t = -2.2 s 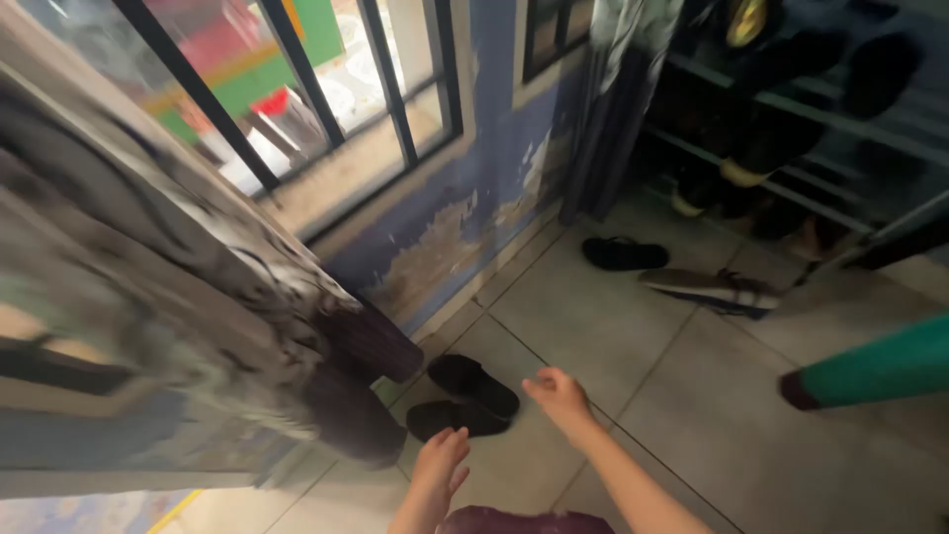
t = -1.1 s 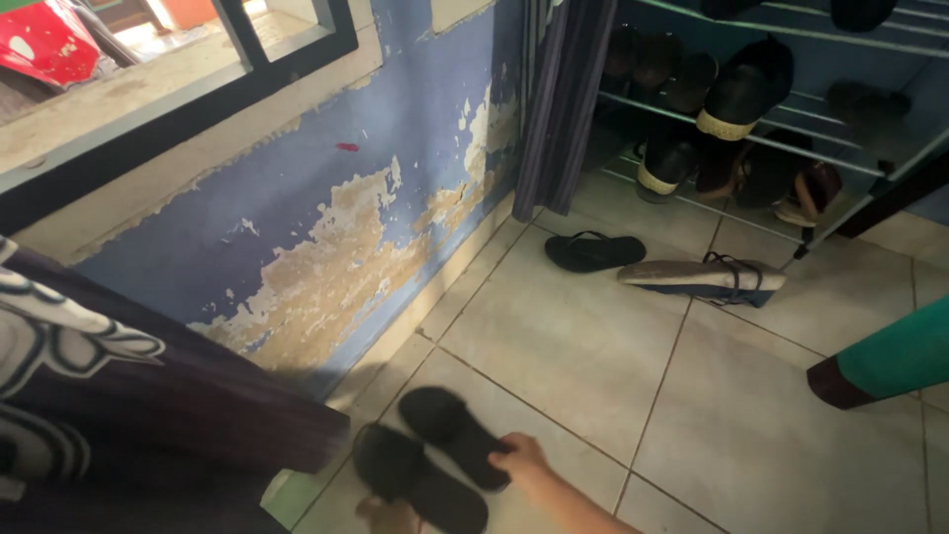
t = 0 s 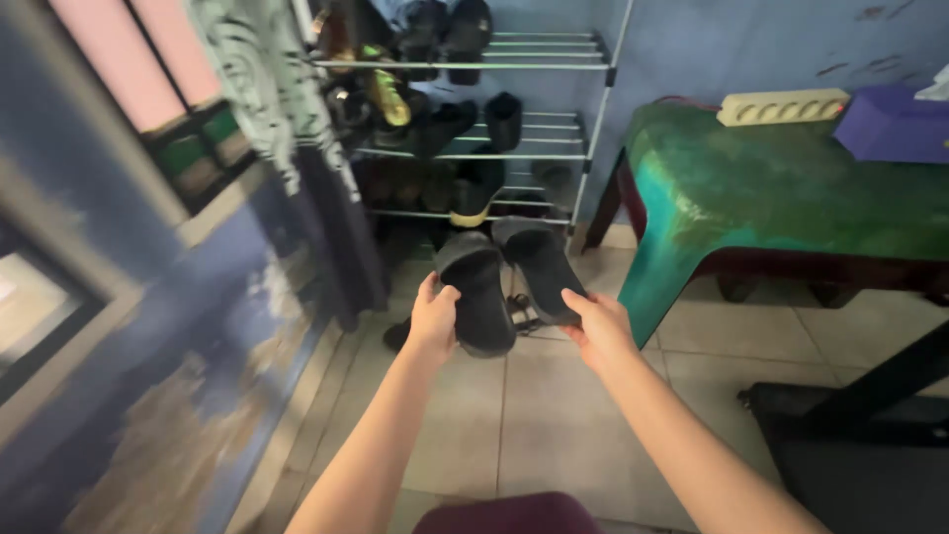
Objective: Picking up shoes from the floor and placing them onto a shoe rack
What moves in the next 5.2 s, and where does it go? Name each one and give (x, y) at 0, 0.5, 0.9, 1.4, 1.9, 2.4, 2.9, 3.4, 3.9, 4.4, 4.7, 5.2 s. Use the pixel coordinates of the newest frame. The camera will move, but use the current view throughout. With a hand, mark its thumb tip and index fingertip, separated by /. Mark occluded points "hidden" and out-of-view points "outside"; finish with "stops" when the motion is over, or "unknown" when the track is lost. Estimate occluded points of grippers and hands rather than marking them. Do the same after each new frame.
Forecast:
black slide sandal: (540, 268) (571, 160) (575, 151) (571, 150) (571, 150) (570, 137) (571, 141) (565, 135) (558, 127) stops
black slide sandal: (476, 294) (524, 186) (533, 164) (532, 146) (520, 140) (518, 125) stops
left hand: (464, 292)/(436, 273) (509, 188)/(496, 178) (520, 157)/(507, 157) (496, 157)/(481, 143) (485, 158)/(477, 148) (462, 189)/(452, 145) (445, 170)/(437, 167) (477, 157)/(457, 144) (484, 156)/(466, 140) (437, 225)/(428, 228) (325, 295)/(316, 295) (59, 408)/(100, 402)
right hand: (561, 288)/(574, 295) (582, 191)/(594, 200) (576, 176)/(589, 188) (539, 175)/(539, 206) (530, 171)/(535, 184) (539, 161)/(546, 172) (541, 167)/(576, 168) (545, 173)/(570, 168) (513, 170)/(529, 162) (518, 211)/(531, 196) (478, 264)/(498, 248) (284, 298)/(329, 277)

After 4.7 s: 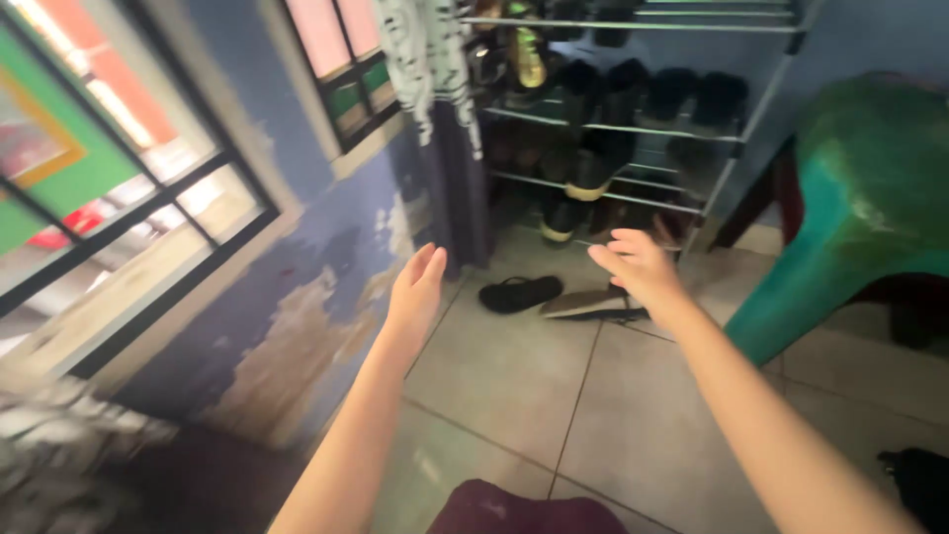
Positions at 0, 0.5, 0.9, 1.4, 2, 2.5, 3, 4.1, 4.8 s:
left hand: (440, 247)/(432, 245) (245, 297)/(269, 299) unknown
right hand: (590, 245)/(615, 232) (408, 246)/(447, 233) outside unknown

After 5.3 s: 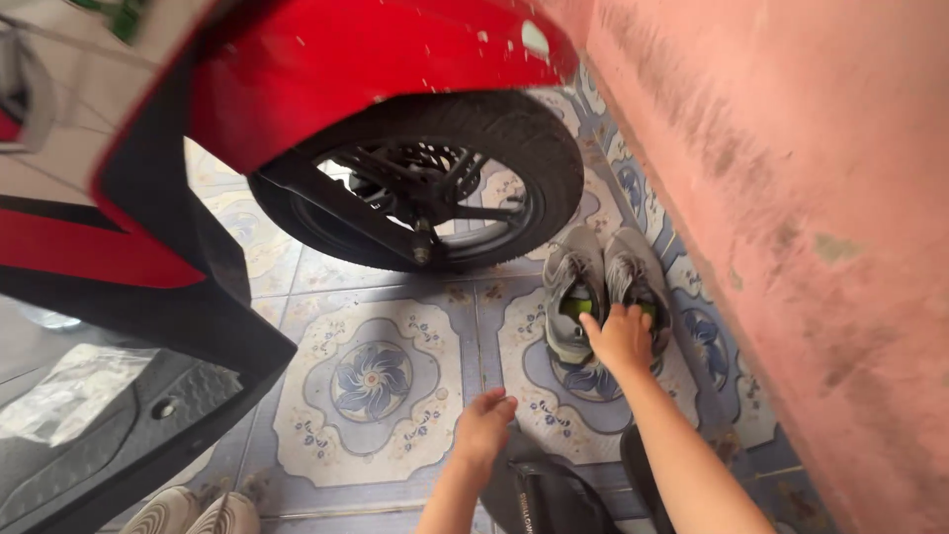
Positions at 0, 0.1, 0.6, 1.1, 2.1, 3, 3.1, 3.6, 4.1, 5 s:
pair of grey running shoes: (605, 294) (603, 293) (590, 308) (597, 341) (456, 427) (469, 435) (474, 430) (476, 417) (557, 387) outside
pair of beige sneakers: (193, 515) (193, 515) (193, 515) (193, 515) (193, 515) outside outside outside (370, 448) outside
left hand: (514, 399)/(505, 392) (519, 418)/(511, 411) (523, 412)/(519, 405) (525, 362)/(514, 359) (277, 453)/(264, 446) outside outside outside (320, 493)/(313, 482) unknown
right hand: (584, 314)/(616, 314) (584, 303)/(622, 310) (577, 326)/(607, 326) (594, 353)/(607, 356) (474, 440)/(503, 417) (494, 442)/(538, 444) (500, 439)/(543, 441) (497, 438)/(530, 424) (581, 383)/(604, 377) outside

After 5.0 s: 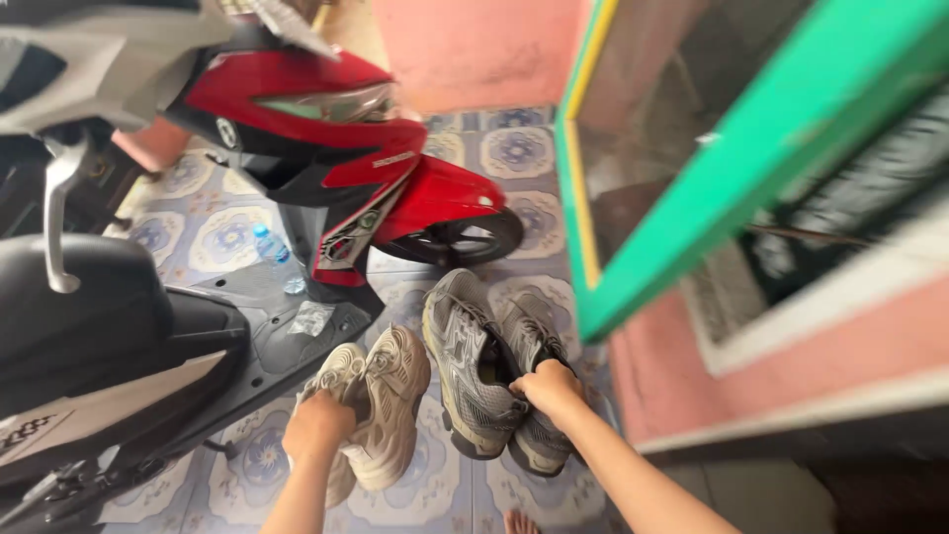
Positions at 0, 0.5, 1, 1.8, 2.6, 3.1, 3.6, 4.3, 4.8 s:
pair of grey running shoes: (500, 368) outside outside outside outside outside outside (806, 167) (779, 194)
pair of beige sneakers: (363, 408) (504, 497) outside outside outside outside (874, 32) (719, 186) (707, 206)
left hand: (338, 411)/(333, 402) (493, 489)/(487, 469) (942, 525)/(904, 491) outside outside outside/(932, 5) (861, 36)/(842, 43) (712, 200)/(699, 197) (699, 217)/(692, 216)
right hand: (512, 383)/(536, 381) outside outside outside outside outside outside (809, 179)/(814, 188) (779, 208)/(791, 209)

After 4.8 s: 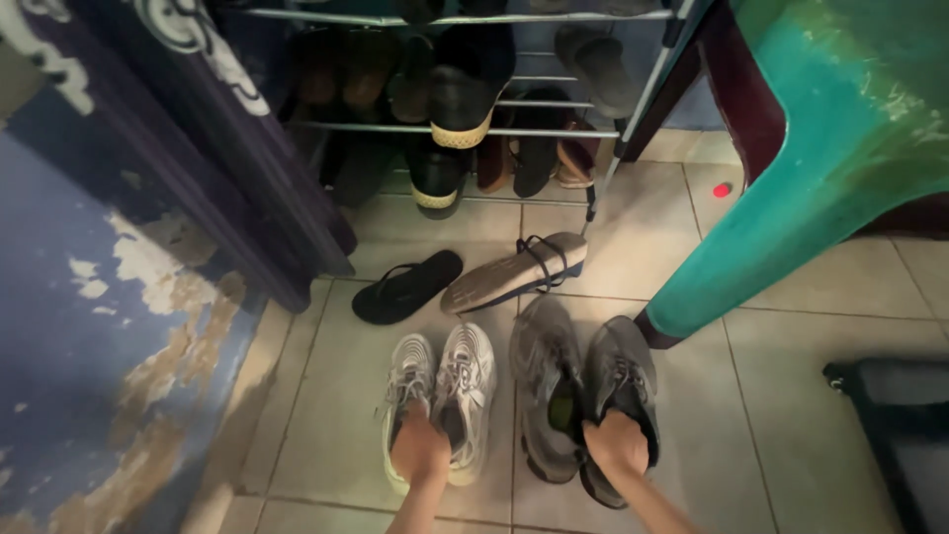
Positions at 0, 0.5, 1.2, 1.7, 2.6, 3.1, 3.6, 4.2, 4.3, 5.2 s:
pair of grey running shoes: (584, 398) (578, 391) (612, 456) stops
pair of beige sneakers: (440, 403) (450, 396) (454, 444) stops
left hand: (429, 419)/(421, 413) (452, 417)/(440, 414) outside/(32, 259) unknown
right hand: (585, 423)/(599, 436) (566, 394)/(596, 411) (246, 45)/(433, 71) unknown

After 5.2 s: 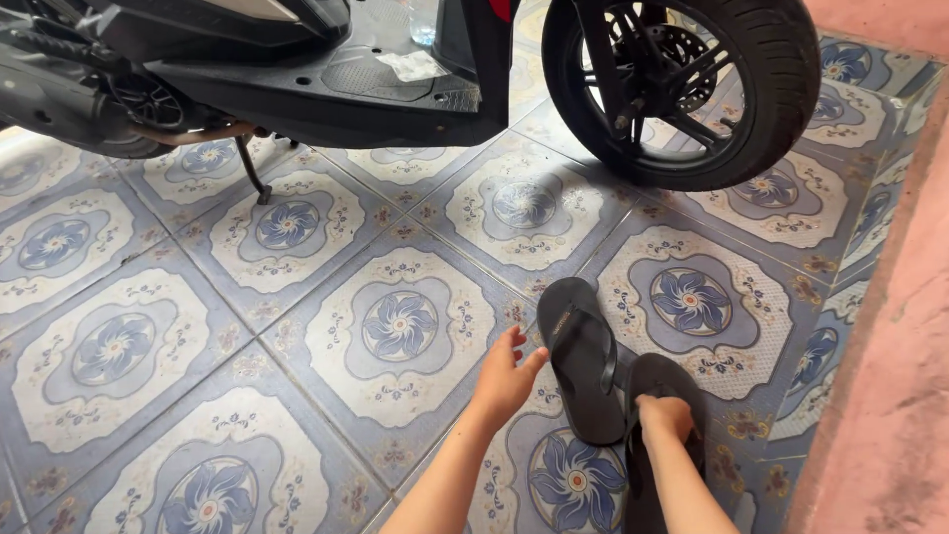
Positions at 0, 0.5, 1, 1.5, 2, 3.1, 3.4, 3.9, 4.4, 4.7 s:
dark rubber flip-flop: (583, 359) (575, 356) (572, 355) (529, 317) hidden hidden hidden hidden hidden hidden
dark rubber flip-flop: (664, 438) (645, 361) (625, 346) (571, 333) hidden hidden hidden hidden hidden hidden
left hand: (543, 352)/(518, 329) (485, 365)/(466, 345) (476, 344)/(462, 327) (517, 303)/(503, 301) outside unknown
right hand: (637, 398)/(657, 410) (598, 333)/(624, 325) (587, 332)/(598, 329) (528, 280)/(558, 280) outside unknown

